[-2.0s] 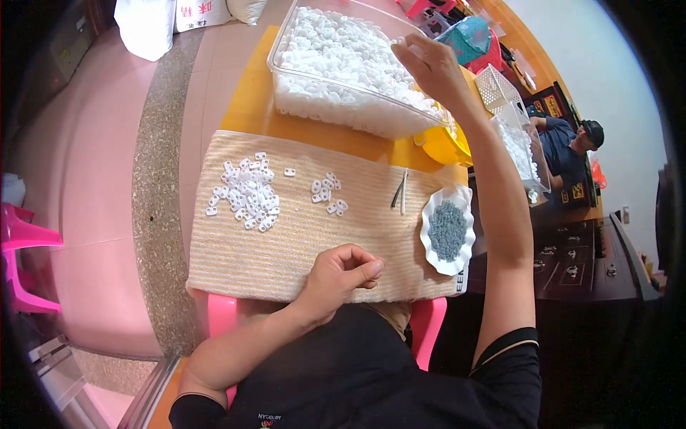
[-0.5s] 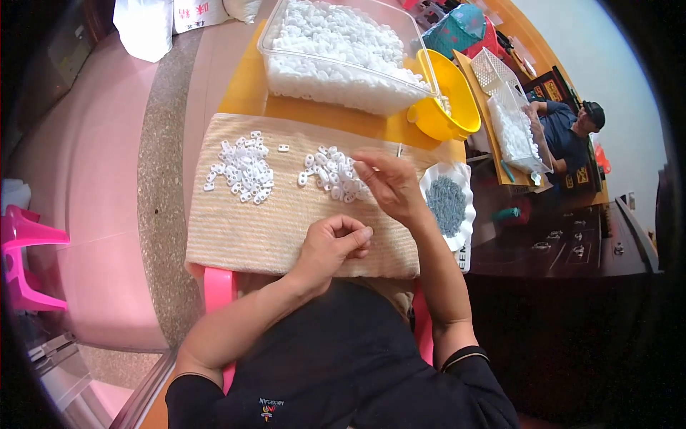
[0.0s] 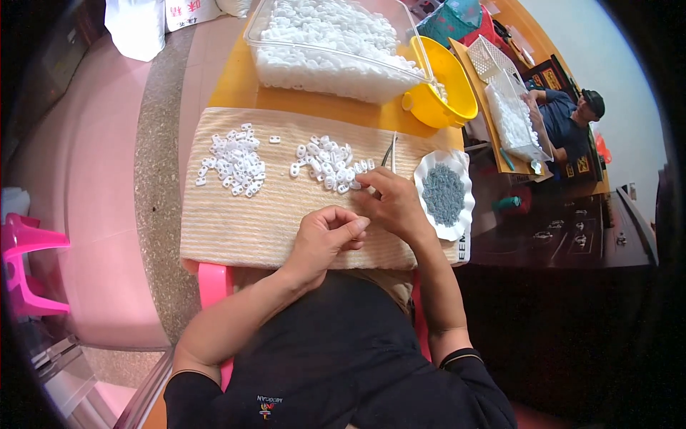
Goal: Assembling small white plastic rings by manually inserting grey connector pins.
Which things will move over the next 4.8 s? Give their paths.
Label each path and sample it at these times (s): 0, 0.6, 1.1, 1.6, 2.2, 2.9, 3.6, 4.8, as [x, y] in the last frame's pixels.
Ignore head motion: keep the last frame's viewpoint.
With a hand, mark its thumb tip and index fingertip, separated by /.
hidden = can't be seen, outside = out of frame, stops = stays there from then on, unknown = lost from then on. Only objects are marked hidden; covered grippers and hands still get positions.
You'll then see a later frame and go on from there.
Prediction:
small white plastic insert: hidden hidden hidden [361, 170] [359, 210] [360, 217] [367, 226] [367, 229]
right hand: [362, 194]/[364, 180] [365, 192]/[365, 185] [376, 182]/[376, 174] [368, 178]/[369, 171] [365, 211]/[360, 210] [366, 217]/[361, 216] [433, 204]/[436, 198] [438, 197]/[440, 198]

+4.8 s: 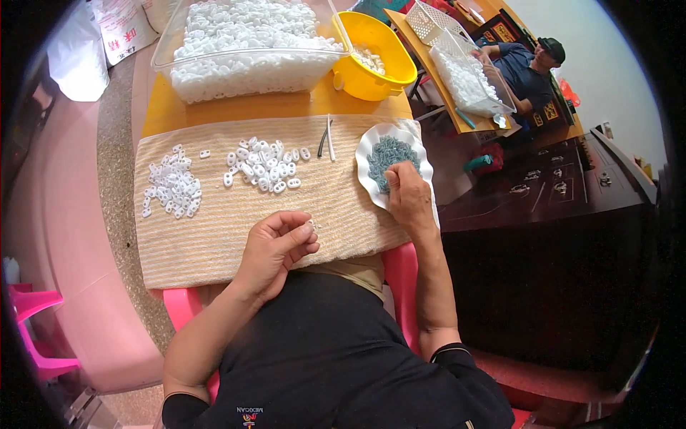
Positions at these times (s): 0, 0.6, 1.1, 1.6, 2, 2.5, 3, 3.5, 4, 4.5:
small white plastic insert: [311, 223] [313, 226] [314, 228] [324, 232] [320, 238] [317, 235] [317, 235] [314, 229] [310, 224] [307, 219]
grey connector pin: hidden [389, 171] [386, 179] [328, 226] [323, 230] [319, 226] [317, 225] [351, 203] [349, 195] [320, 220]
grey connector pin: hidden hidden hidden hidden hidden hidden hidden [325, 212] [319, 196] [317, 195]
right hand: [389, 172]/[392, 173] [393, 173]/[392, 170] [385, 181]/[387, 175] [333, 229]/[334, 220] [329, 232]/[330, 223] [324, 226]/[325, 225] [324, 227]/[323, 224] [355, 206]/[352, 199] [353, 201]/[349, 196] [325, 220]/[322, 215]

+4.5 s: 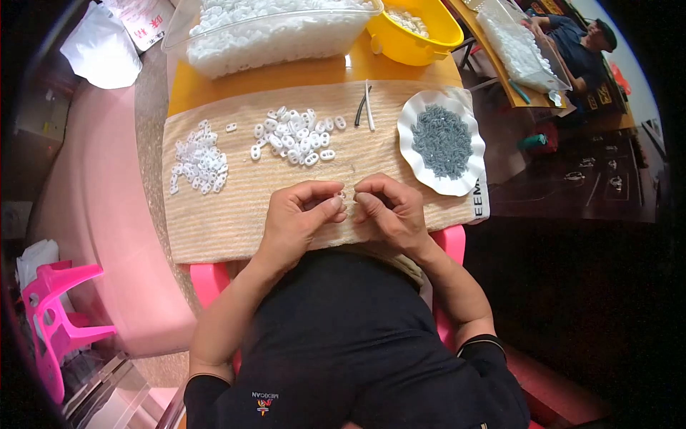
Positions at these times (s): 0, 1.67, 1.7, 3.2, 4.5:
grey connector pin: [355, 196] [348, 201] [348, 201] [346, 195] [340, 187]
left hand: [337, 199]/[340, 190] [342, 205]/[344, 197] [342, 206]/[344, 197] [341, 204]/[342, 197] [325, 196]/[326, 185]
right hand: [361, 197]/[357, 191] [356, 203]/[353, 201] [356, 203]/[353, 202] [353, 198]/[349, 204] [338, 161]/[341, 153]

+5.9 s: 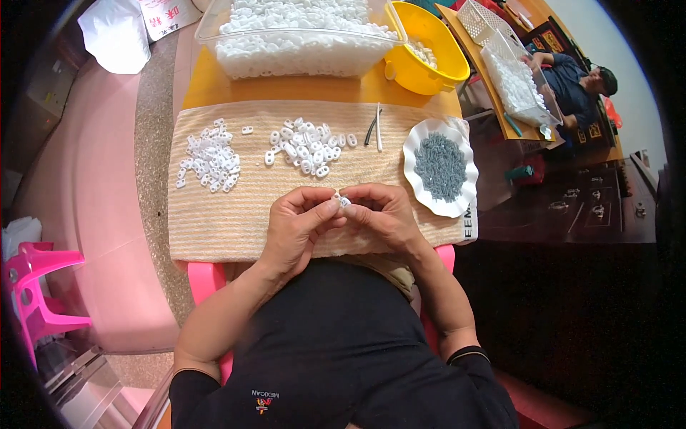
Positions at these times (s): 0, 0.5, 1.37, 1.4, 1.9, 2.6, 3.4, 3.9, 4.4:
small white plastic insert: [337, 197] [339, 199] [343, 203] [343, 204] [344, 204] [345, 206] [346, 207] [346, 209] hidden
white oval two-hole plastic ring: [344, 202] [347, 207] [357, 198] [357, 198] [358, 200] [352, 203] [352, 205] stops
left hand: [331, 203]/[334, 194] [333, 204]/[335, 195] [337, 205]/[339, 197] [337, 205]/[339, 198] [338, 207]/[340, 199] [340, 208]/[343, 200] [342, 210]/[345, 204] [342, 212]/[344, 207] [344, 211]/[341, 209]
right hand: [348, 207]/[340, 199] [350, 220]/[339, 199] [358, 208]/[351, 189] [358, 208]/[352, 189] [360, 210]/[352, 189] [354, 215]/[348, 194] [356, 214]/[347, 197] [354, 218]/[347, 200] [353, 220]/[345, 200]

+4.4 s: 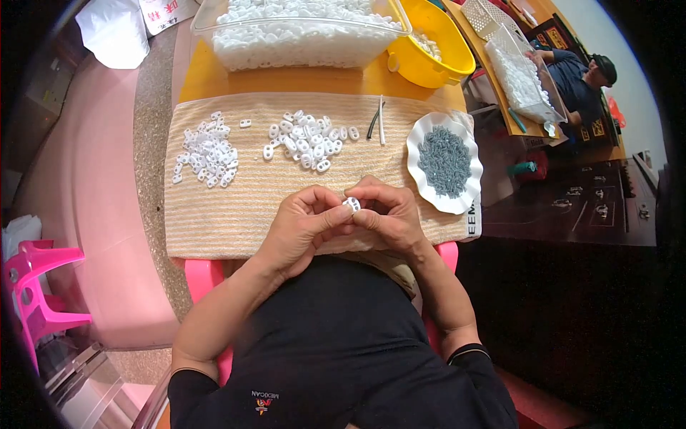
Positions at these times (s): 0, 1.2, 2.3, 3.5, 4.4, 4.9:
right hand: [354, 216]/[346, 195] [407, 146]/[406, 142] [361, 138]/[365, 134] [336, 127]/[330, 120] [342, 129]/[343, 121] [351, 199]/[346, 193]

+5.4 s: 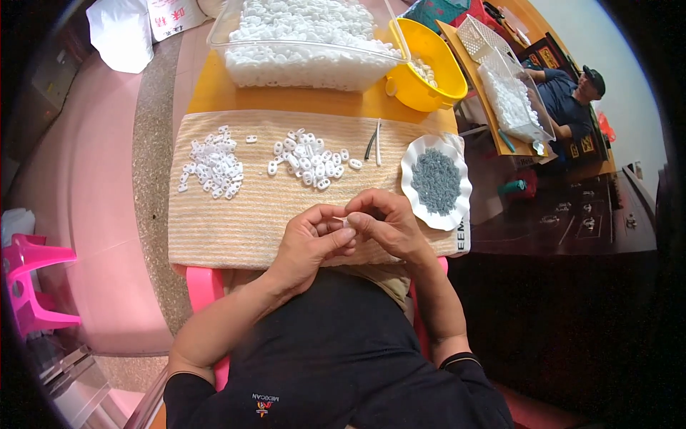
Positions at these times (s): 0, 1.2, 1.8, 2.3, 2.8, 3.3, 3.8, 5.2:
grey connector pin: hidden [358, 200] [359, 203] [352, 222] [344, 220] stops
left hand: [347, 228]/[347, 215] [347, 226]/[347, 217] [345, 223]/[346, 215] [344, 222]/[345, 217] [339, 219]/[340, 215] [337, 218]/[340, 209] [338, 220]/[343, 209] [343, 224]/[347, 215]
right hand: [353, 215]/[349, 212] [365, 202]/[369, 200] [367, 209]/[368, 202] [357, 226]/[361, 218] [349, 226]/[349, 220] [352, 217]/[348, 214] [353, 215]/[348, 214] [351, 220]/[350, 225]

